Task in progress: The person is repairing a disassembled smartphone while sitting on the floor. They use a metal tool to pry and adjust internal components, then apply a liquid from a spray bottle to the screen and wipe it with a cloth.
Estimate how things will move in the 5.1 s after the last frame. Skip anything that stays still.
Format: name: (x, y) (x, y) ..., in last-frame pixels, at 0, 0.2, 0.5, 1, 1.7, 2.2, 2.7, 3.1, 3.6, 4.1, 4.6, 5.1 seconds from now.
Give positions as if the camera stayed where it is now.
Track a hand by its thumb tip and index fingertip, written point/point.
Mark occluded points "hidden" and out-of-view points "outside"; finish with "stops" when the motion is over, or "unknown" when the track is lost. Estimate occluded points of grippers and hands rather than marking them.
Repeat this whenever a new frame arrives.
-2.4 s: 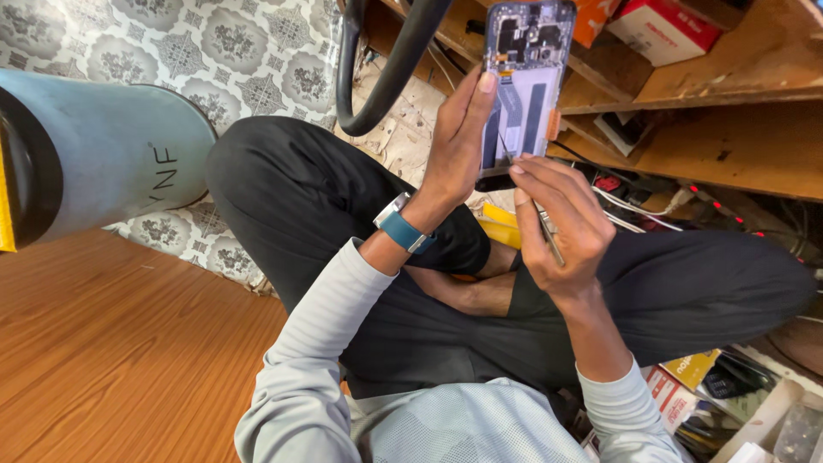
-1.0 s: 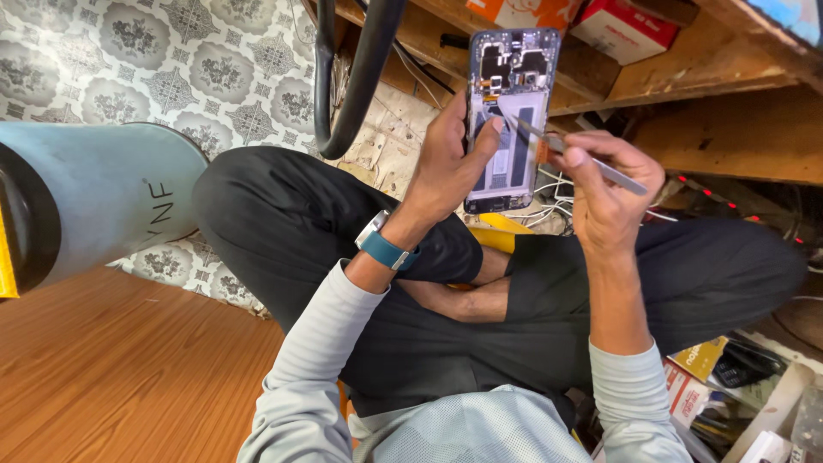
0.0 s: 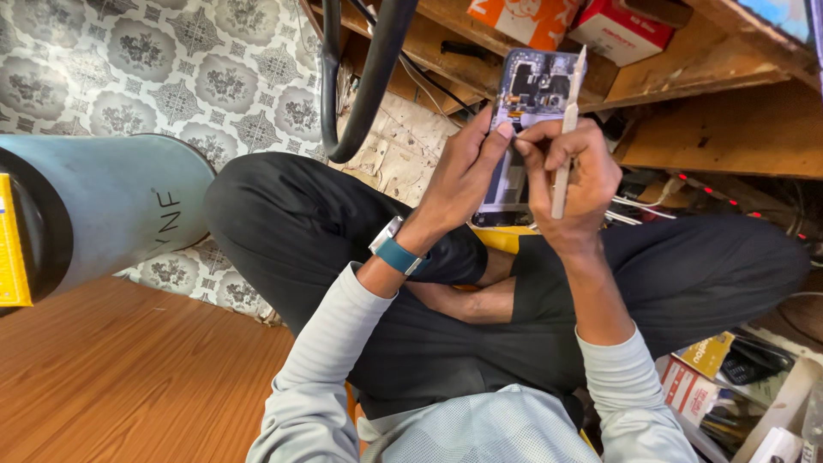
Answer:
disassembled smartphone: (525, 136) (523, 138) (526, 137) (529, 133) (510, 108) (494, 114) (497, 123) (496, 125) (500, 121) (548, 155) (547, 157) (551, 163)
metal tweezers: (568, 132) (567, 134) (560, 137) (557, 150) (557, 166) (563, 174) (509, 211) (521, 237) (606, 195) (612, 137) (601, 125) (615, 145)
left hand: (506, 126)/(520, 115) (500, 126)/(522, 122) (515, 133)/(516, 110) (501, 118)/(511, 93) (478, 144)/(508, 77) (454, 120)/(526, 89) (482, 132)/(523, 80) (485, 128)/(519, 77) (492, 124)/(511, 74) (535, 166)/(556, 135) (541, 163)/(557, 127) (528, 160)/(553, 137)
right hand: (523, 138)/(556, 153) (522, 139)/(556, 151) (527, 141)/(548, 152) (515, 147)/(545, 167) (513, 164)/(534, 187) (503, 176)/(544, 189) (485, 191)/(495, 210) (470, 221)/(499, 224) (552, 200)/(575, 201) (556, 133)/(590, 154) (555, 134)/(584, 145) (557, 136)/(588, 162)

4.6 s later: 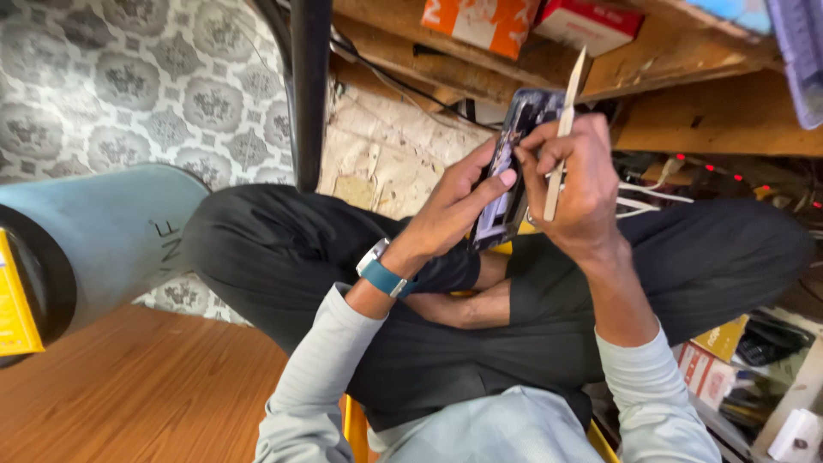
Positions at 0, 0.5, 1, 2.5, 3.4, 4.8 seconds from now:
disassembled smartphone: (517, 170) (521, 176) (523, 179) (524, 174) (510, 172) (498, 157)
metal tweezers: (564, 135) (580, 156) (575, 161) (557, 179) (537, 177) (589, 145)
left hand: (511, 177)/(526, 136) (499, 174)/(523, 147) (498, 174)/(526, 147) (503, 174)/(524, 142) (485, 154)/(509, 144) (476, 152)/(496, 138)
right hand: (522, 146)/(549, 158) (522, 150)/(553, 176) (522, 156)/(550, 180) (523, 156)/(542, 185) (500, 161)/(522, 185) (561, 173)/(587, 154)

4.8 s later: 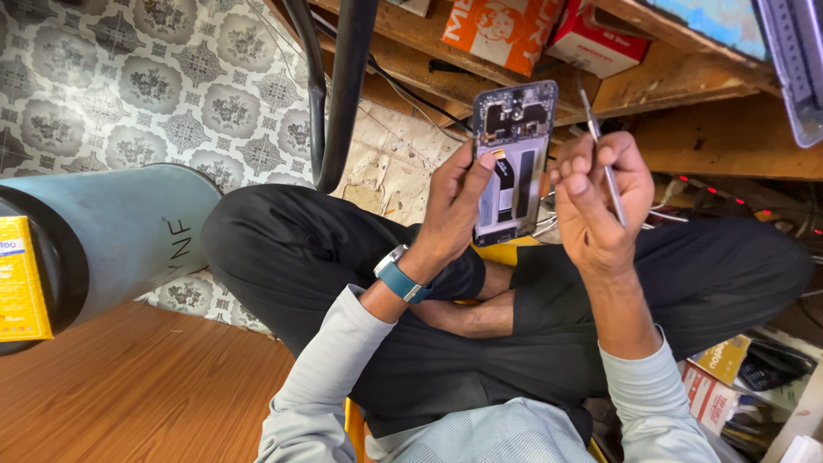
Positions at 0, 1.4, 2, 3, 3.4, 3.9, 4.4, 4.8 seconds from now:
disassembled smartphone: (511, 163) (511, 165) (511, 181) (514, 184) (521, 177) (511, 181) (502, 188) (467, 194)
metal tweezers: (602, 154) (613, 143) (596, 158) (545, 178) (554, 173) (570, 164) (612, 185) (578, 203)
left hand: (489, 157)/(509, 145) (497, 163)/(511, 147) (487, 151)/(506, 141) (496, 160)/(507, 159) (505, 167)/(510, 153) (493, 155)/(509, 140) (491, 159)/(493, 134) (477, 167)/(490, 114)
right hand: (573, 181)/(600, 164) (615, 176)/(627, 156) (524, 163)/(574, 134) (510, 174)/(521, 194) (514, 172)/(527, 186) (535, 165)/(545, 160) (565, 166)/(564, 151) (527, 176)/(533, 173)

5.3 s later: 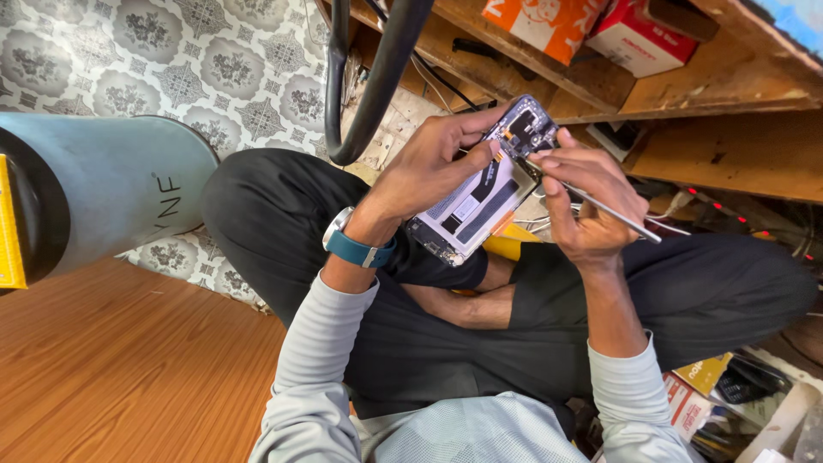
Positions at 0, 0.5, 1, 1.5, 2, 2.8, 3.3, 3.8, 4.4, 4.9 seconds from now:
disassembled smartphone: (486, 180) (487, 178) (487, 180) (518, 153) (527, 152) (522, 159) stops
metal tweezers: (592, 199) (595, 200) (591, 203) (603, 238) (592, 153) (587, 151) (585, 153) (580, 154) (568, 148) (570, 149)
left hand: (500, 150)/(519, 102) (502, 151)/(519, 97) (501, 150)/(521, 101) (504, 139)/(500, 91) (512, 144)/(503, 88) (506, 141)/(494, 94) (505, 140)/(497, 89) (506, 142)/(494, 86) (504, 140)/(489, 84) (503, 138)/(496, 86)
right hand: (547, 167)/(549, 161) (551, 169)/(554, 166) (546, 169)/(550, 165) (596, 189)/(592, 160) (548, 148)/(555, 154) (545, 150)/(551, 157) (543, 154)/(551, 162) (544, 156)/(555, 175) (537, 151)/(545, 168) (537, 150)/(547, 172)

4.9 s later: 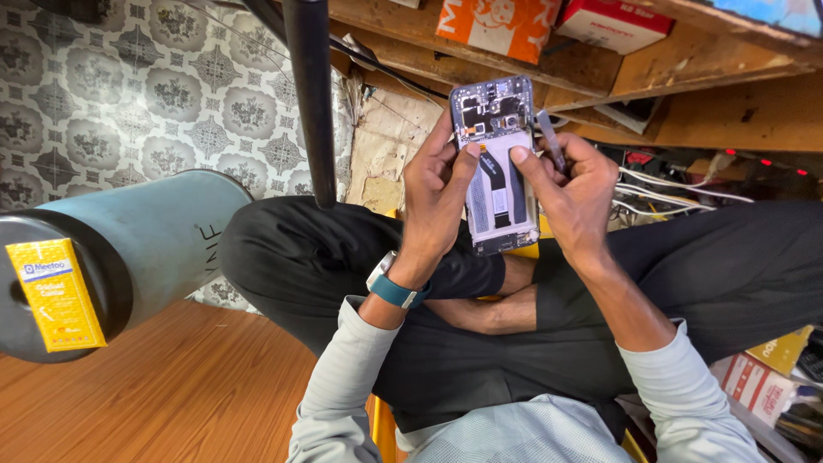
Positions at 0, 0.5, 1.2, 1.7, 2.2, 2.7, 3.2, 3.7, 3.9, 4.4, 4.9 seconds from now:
disassembled smartphone: (498, 166) (499, 160) (526, 171) (490, 139) (485, 146) (459, 130) (452, 147) (512, 154) (519, 154) (516, 164) (510, 163)
metal tweezers: (553, 144) (557, 132) (528, 201) (523, 245) (520, 272) (513, 331) (635, 306) outside (753, 213) (681, 197) (670, 202)
left hand: (477, 148)/(463, 96) (471, 142)/(458, 93) (522, 193)/(502, 101) (481, 137)/(479, 82) (436, 140)/(508, 113) (393, 121)/(472, 80) (394, 133)/(484, 89) (544, 206)/(485, 94) (543, 202)/(496, 103) (543, 209)/(523, 114) (542, 204)/(523, 113)
right hand: (518, 152)/(535, 170) (539, 152)/(545, 140) (526, 155)/(522, 145) (523, 175)/(529, 178) (523, 217)/(536, 217) (512, 263)/(509, 254) outside (813, 265)/(820, 237) (727, 196)/(708, 177) (665, 190)/(659, 163) (643, 184)/(643, 162)

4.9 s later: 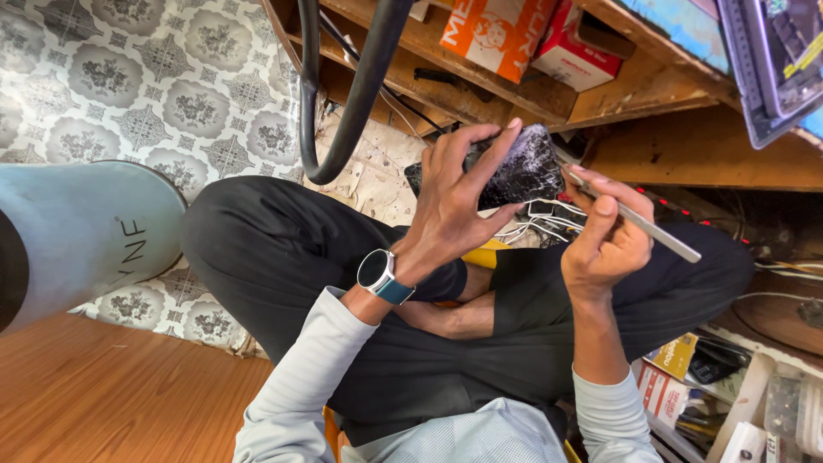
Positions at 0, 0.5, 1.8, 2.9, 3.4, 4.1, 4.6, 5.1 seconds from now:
disassembled smartphone: (495, 170) (495, 170) (517, 186) (517, 169) (513, 182) (509, 181) stops
metal tweezers: (626, 212) (620, 216) (645, 178) (592, 205) (646, 204) (642, 222) (639, 222) (620, 236)
left hand: (517, 212)/(516, 123) (516, 209)/(515, 122) (529, 225)/(519, 129) (506, 183)/(441, 124) (518, 228)/(514, 134) (513, 219)/(516, 137) (514, 216)/(513, 134) (509, 216)/(507, 138)
right hand: (607, 195)/(604, 179) (602, 198)/(602, 181) (611, 171)/(589, 169) (562, 192)/(577, 175) (630, 186)/(639, 159) (629, 203)/(620, 186) (625, 203)/(618, 186) (597, 206)/(595, 189)

